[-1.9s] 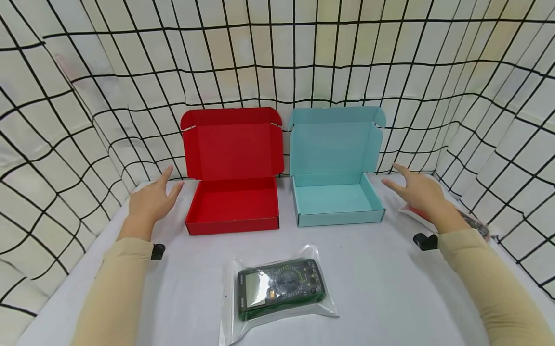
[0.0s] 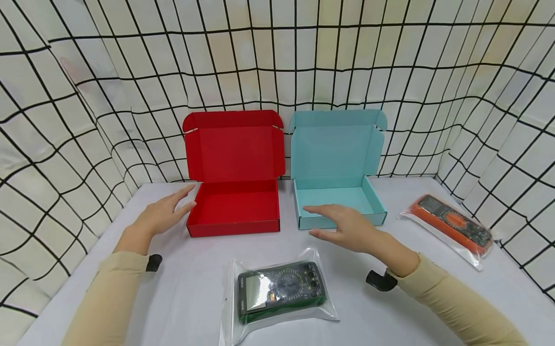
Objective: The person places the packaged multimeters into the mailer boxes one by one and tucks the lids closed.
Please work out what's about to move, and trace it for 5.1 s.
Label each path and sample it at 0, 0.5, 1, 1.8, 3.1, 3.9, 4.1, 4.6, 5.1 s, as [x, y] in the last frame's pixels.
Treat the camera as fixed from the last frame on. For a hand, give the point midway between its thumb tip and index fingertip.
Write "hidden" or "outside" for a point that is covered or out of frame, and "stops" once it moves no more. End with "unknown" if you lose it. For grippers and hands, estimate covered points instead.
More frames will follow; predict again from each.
green multimeter in plastic bag: [279, 291] [279, 291] [279, 291] [279, 292] [276, 284] [262, 249] [260, 245] [251, 231] [243, 218]
left hand: [186, 195] [188, 199] [188, 201] [188, 209] stops
right hand: [296, 220] [269, 263] [257, 286] [255, 295] [254, 290] [243, 253] [241, 247] [233, 234] [228, 222]

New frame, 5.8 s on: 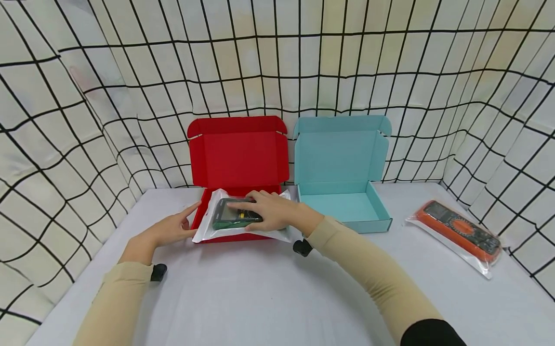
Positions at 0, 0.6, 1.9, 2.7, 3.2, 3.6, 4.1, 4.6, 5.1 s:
right hand: [229, 217] [226, 213] [221, 209] [223, 217] [225, 218] [224, 218] [223, 221] stops

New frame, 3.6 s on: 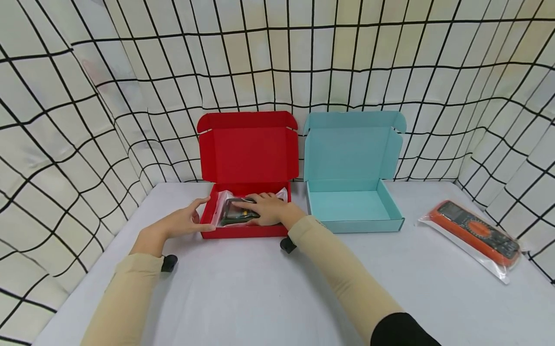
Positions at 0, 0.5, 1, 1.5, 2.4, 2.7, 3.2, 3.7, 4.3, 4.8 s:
left hand: [203, 213] [204, 216] [203, 220] [201, 216] [188, 171] [186, 163] [191, 166] [195, 166] stops
right hand: [233, 214] [232, 217] [232, 219] [232, 221] [251, 174] [258, 163] [266, 161] [262, 163] [266, 165] [272, 167]

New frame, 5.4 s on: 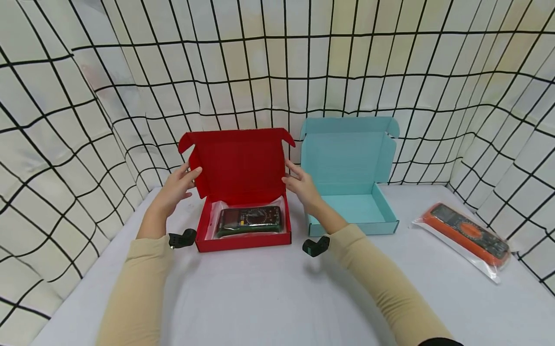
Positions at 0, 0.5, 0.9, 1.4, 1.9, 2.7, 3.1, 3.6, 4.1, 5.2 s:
red mailer box: [241, 196] [241, 197] [241, 200] [241, 202] [240, 202] [241, 203] [241, 204] [241, 205] [242, 207] [242, 212]
left hand: [188, 164] [182, 161] [176, 161] [170, 159] [178, 158] [179, 161] [181, 167] [186, 173] [185, 181] [190, 198]
right hand: [274, 168] [272, 170] [278, 171] [284, 162] [276, 153] [272, 154] [273, 164] [274, 169] [274, 175] [272, 196]

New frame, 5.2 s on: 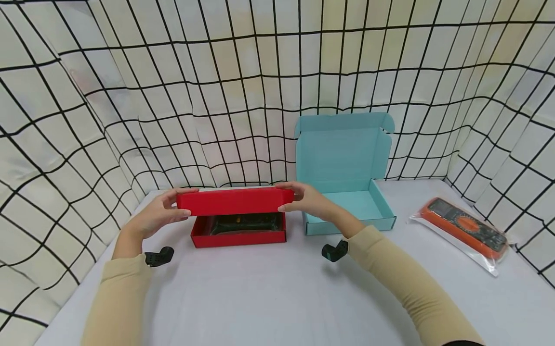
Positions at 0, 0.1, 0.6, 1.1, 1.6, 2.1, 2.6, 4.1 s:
left hand: [185, 201] [186, 202] [187, 207] [189, 210] [199, 212] [209, 209] [211, 216] [214, 222]
right hand: [267, 196] [267, 198] [266, 203] [265, 210] [265, 216] [262, 221] [257, 225] [257, 236]

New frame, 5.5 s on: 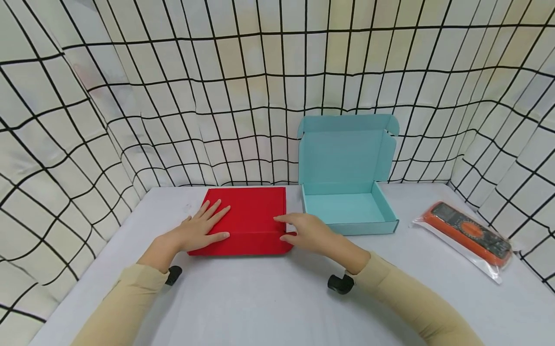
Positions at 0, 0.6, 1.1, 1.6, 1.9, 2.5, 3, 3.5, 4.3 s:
right hand: [268, 230] [281, 242] [278, 245] [275, 247] [275, 247] [275, 248] [275, 251] [277, 240] [254, 239]

